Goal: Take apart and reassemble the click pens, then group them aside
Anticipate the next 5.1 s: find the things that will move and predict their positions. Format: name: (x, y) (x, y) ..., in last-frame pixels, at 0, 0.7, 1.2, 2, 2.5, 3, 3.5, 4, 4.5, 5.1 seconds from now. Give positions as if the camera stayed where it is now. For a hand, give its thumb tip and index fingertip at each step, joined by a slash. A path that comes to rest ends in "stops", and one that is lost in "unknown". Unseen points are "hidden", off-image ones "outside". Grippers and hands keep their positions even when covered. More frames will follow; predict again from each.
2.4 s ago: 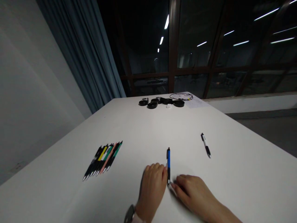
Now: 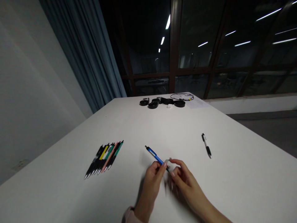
blue click pen: (158, 159) (158, 160) (159, 160) (153, 158) (134, 153) (157, 160) (162, 161) stops
thin ink refill: hidden hidden hidden (171, 167) (172, 157) (171, 157) (168, 161) stops
right hand: (172, 169)/(168, 162) (171, 169)/(168, 163) (173, 165)/(167, 160) (174, 171)/(169, 171) (181, 161)/(178, 165) (178, 163)/(175, 161) (175, 172)/(171, 171) (176, 166)/(176, 164) (176, 163)/(175, 160) (191, 156)/(190, 147)

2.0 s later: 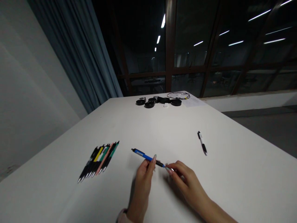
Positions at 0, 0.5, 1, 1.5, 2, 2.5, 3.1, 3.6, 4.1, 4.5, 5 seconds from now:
blue click pen: (148, 159) (129, 154) (153, 160) (158, 161) (159, 161) (158, 162) (158, 162) (157, 162) (147, 161) (147, 160) (137, 154)
thin ink refill: (167, 167) (168, 156) (167, 156) (164, 160) (165, 161) (165, 161) (165, 161) (165, 161) (164, 157) (160, 158) (154, 162)
right hand: (170, 171)/(165, 171) (177, 161)/(174, 164) (174, 162)/(171, 161) (171, 172)/(167, 171) (172, 165)/(172, 164) (172, 163)/(172, 159) (187, 154)/(186, 146) (180, 163)/(176, 150) (164, 169)/(156, 159) (160, 169)/(152, 160) (158, 172)/(150, 160)

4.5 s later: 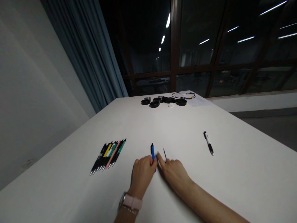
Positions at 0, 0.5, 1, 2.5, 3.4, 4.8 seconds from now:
blue click pen: (153, 156) (144, 150) (138, 146) (157, 158) hidden (148, 156)
thin ink refill: (165, 154) (160, 158) (156, 163) (176, 161) hidden (166, 155)
silver pen tip cone: (178, 165) (178, 165) (178, 165) hidden hidden (175, 155)
left hand: (154, 158)/(153, 166) (146, 151)/(144, 161) (140, 145)/(143, 153) (162, 154)/(165, 167) unknown
right hand: (166, 165)/(158, 156) (164, 168)/(156, 156) (162, 171)/(156, 157) (173, 152)/(172, 152) (171, 161)/(173, 152) (176, 151)/(172, 152)

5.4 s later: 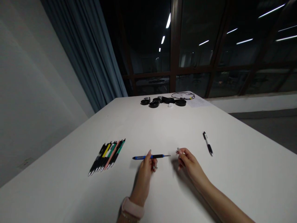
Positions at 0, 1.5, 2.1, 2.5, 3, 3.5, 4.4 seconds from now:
blue click pen: (148, 157) (152, 158) (153, 159) (152, 159) (150, 158) (150, 158) (153, 162)
silver pen tip cone: (178, 152) (170, 158) (172, 159) (172, 159) (173, 157) (169, 156) hidden
left hand: (151, 150)/(154, 162) (155, 151)/(158, 166) (156, 153)/(160, 168) (155, 153)/(161, 165) (153, 152)/(158, 164) (153, 151)/(158, 163) (157, 157)/(162, 169)
right hand: (179, 149)/(177, 154) (170, 157)/(172, 161) (171, 156)/(174, 163) (172, 155)/(174, 163) (174, 154)/(175, 160) (171, 158)/(170, 157) (171, 155)/(174, 172)

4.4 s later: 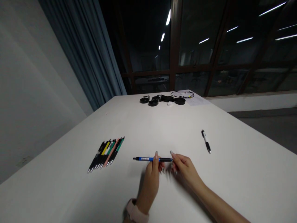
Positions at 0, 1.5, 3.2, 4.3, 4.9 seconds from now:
blue click pen: (153, 159) (153, 158) (153, 159) (155, 158) (191, 138)
left hand: (157, 154)/(161, 166) (156, 152)/(162, 165) (156, 153)/(159, 166) (159, 154)/(158, 169) (155, 150)/(154, 165)
right hand: (171, 152)/(173, 169) (170, 158)/(170, 165) (167, 159)/(168, 171) (167, 170)/(169, 172) (195, 144)/(198, 150)

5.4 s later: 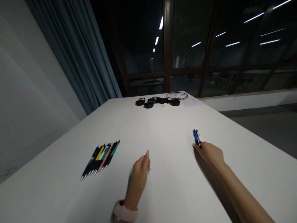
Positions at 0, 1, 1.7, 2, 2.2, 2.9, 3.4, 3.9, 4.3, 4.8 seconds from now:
green click pen: (113, 154) (113, 154) (113, 154) (113, 154) (113, 154) (113, 154) (113, 154) (112, 154) (121, 152) (153, 154)
left hand: (148, 152)/(147, 167) (148, 152)/(147, 167) (148, 152)/(147, 166) (148, 152)/(146, 167) (148, 152)/(146, 167) (147, 152)/(145, 167) (132, 151)/(130, 161) (110, 158)/(107, 158) (117, 158)/(113, 162) (151, 160)/(149, 166)
right hand: (195, 145)/(201, 151) (199, 145)/(203, 150) (199, 144)/(203, 150) (201, 140)/(204, 147) (202, 141)/(206, 143) (202, 140)/(204, 142) (185, 143)/(187, 150) (180, 147)/(182, 153) (179, 149)/(181, 154) (176, 152)/(177, 155)

